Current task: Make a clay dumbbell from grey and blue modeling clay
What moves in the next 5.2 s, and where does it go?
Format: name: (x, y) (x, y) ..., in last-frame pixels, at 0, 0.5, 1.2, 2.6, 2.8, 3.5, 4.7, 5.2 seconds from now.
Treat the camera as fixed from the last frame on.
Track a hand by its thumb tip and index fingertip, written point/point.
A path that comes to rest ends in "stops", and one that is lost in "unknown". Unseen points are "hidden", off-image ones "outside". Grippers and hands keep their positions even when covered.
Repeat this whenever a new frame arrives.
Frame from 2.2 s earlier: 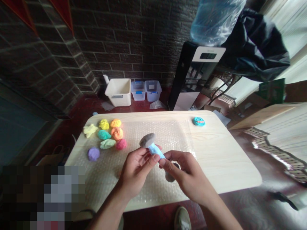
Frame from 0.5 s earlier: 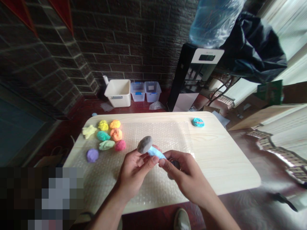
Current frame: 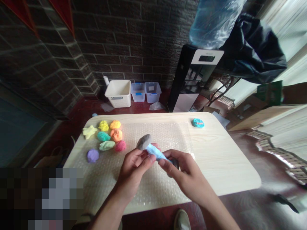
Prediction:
grey and blue clay dumbbell: (157, 153) (152, 150) (153, 150) (157, 154) (157, 154) (157, 157) (173, 143) (174, 142)
left hand: (154, 154)/(154, 148) (149, 148)/(146, 150) (155, 154)/(150, 144) (153, 151)/(153, 147) (152, 151)/(152, 148) (155, 154)/(154, 153) (140, 143)/(145, 142) (158, 151)/(155, 145)
right hand: (157, 159)/(158, 161) (156, 167)/(159, 150) (163, 158)/(164, 153) (159, 163)/(160, 157) (158, 163)/(160, 158) (155, 165)/(157, 163) (177, 143)/(174, 141) (173, 146)/(172, 142)

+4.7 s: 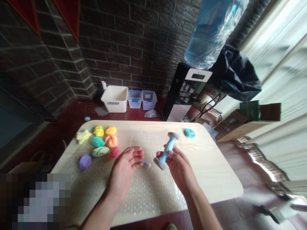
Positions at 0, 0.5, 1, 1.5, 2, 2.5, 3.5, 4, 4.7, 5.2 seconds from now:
grey and blue clay dumbbell: (166, 151) (167, 150) (160, 146) (163, 147) (161, 149) (144, 155) (151, 167) stops
left hand: (137, 150)/(141, 149) (152, 158)/(150, 153) (147, 157)/(141, 149) (150, 156)/(144, 148) (144, 150)/(142, 142) (132, 149)/(138, 146) (139, 155)/(148, 150) (130, 155)/(148, 150) (130, 156)/(147, 149) (128, 157)/(146, 149)
right hand: (170, 151)/(167, 149) (166, 153)/(165, 150) (162, 146)/(162, 142) (165, 147)/(165, 144) (164, 149)/(164, 152) (168, 151)/(164, 140) (165, 155)/(157, 151) (167, 154)/(156, 153) stops

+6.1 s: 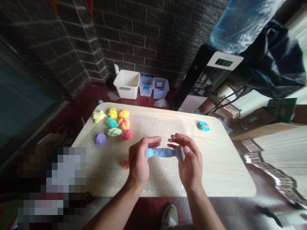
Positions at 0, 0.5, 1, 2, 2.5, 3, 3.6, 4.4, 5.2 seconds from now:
grey and blue clay dumbbell: (164, 153) (162, 155) (193, 139) (224, 139) (215, 137) (209, 136) stops
left hand: (144, 137)/(159, 139) (156, 140)/(163, 141) (142, 133)/(149, 131) (152, 136)/(154, 137) (157, 137)/(158, 139) (160, 137)/(160, 139) (136, 129)/(137, 149) (123, 130)/(127, 139) (138, 132)/(140, 141)
right hand: (184, 145)/(177, 137) (161, 159)/(159, 152) (201, 138)/(192, 133) (218, 139)/(220, 138) unknown

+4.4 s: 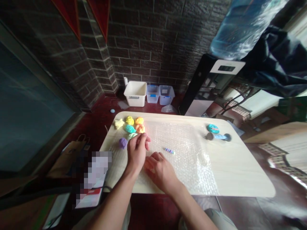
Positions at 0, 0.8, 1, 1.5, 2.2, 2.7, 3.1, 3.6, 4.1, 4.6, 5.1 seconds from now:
salmon pink clay lump: (148, 166) hidden hidden hidden (171, 146) (170, 148) (169, 151) (170, 152) (171, 153) (161, 154) (153, 155)
left hand: (146, 134)/(149, 142) (157, 135)/(159, 143) (157, 135)/(160, 143) (161, 137)/(165, 146) (173, 154)/(175, 150) (169, 140)/(163, 158) (165, 135)/(167, 157) (166, 140)/(169, 156) (168, 138)/(171, 149) (166, 144)/(166, 160) (139, 133)/(142, 135)
right hand: (149, 168)/(145, 164) (176, 145)/(176, 155) (188, 141)/(194, 158) (188, 138)/(195, 155) (178, 143)/(171, 135) (192, 137)/(183, 138) (168, 153)/(164, 147) (165, 151)/(169, 164) (171, 147)/(172, 161) (170, 147)/(169, 170) (154, 160)/(158, 162)

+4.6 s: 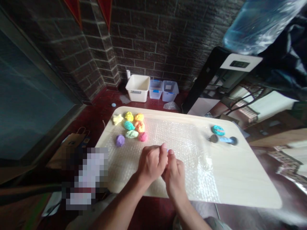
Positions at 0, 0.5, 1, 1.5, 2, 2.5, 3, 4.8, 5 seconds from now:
salmon pink clay lump: (160, 156) (151, 155) hidden hidden hidden hidden hidden hidden hidden
left hand: (166, 146)/(165, 163) (137, 132)/(141, 134) (153, 134)/(154, 145) (150, 131)/(152, 140) (153, 131)/(157, 139) (154, 132)/(159, 139) (154, 132)/(159, 139) unknown
right hand: (171, 150)/(167, 174) (152, 161)/(156, 163) (161, 151)/(164, 149) (140, 127)/(136, 125) (141, 128)/(137, 127) (140, 128)/(137, 126) (141, 128)/(139, 129) unknown

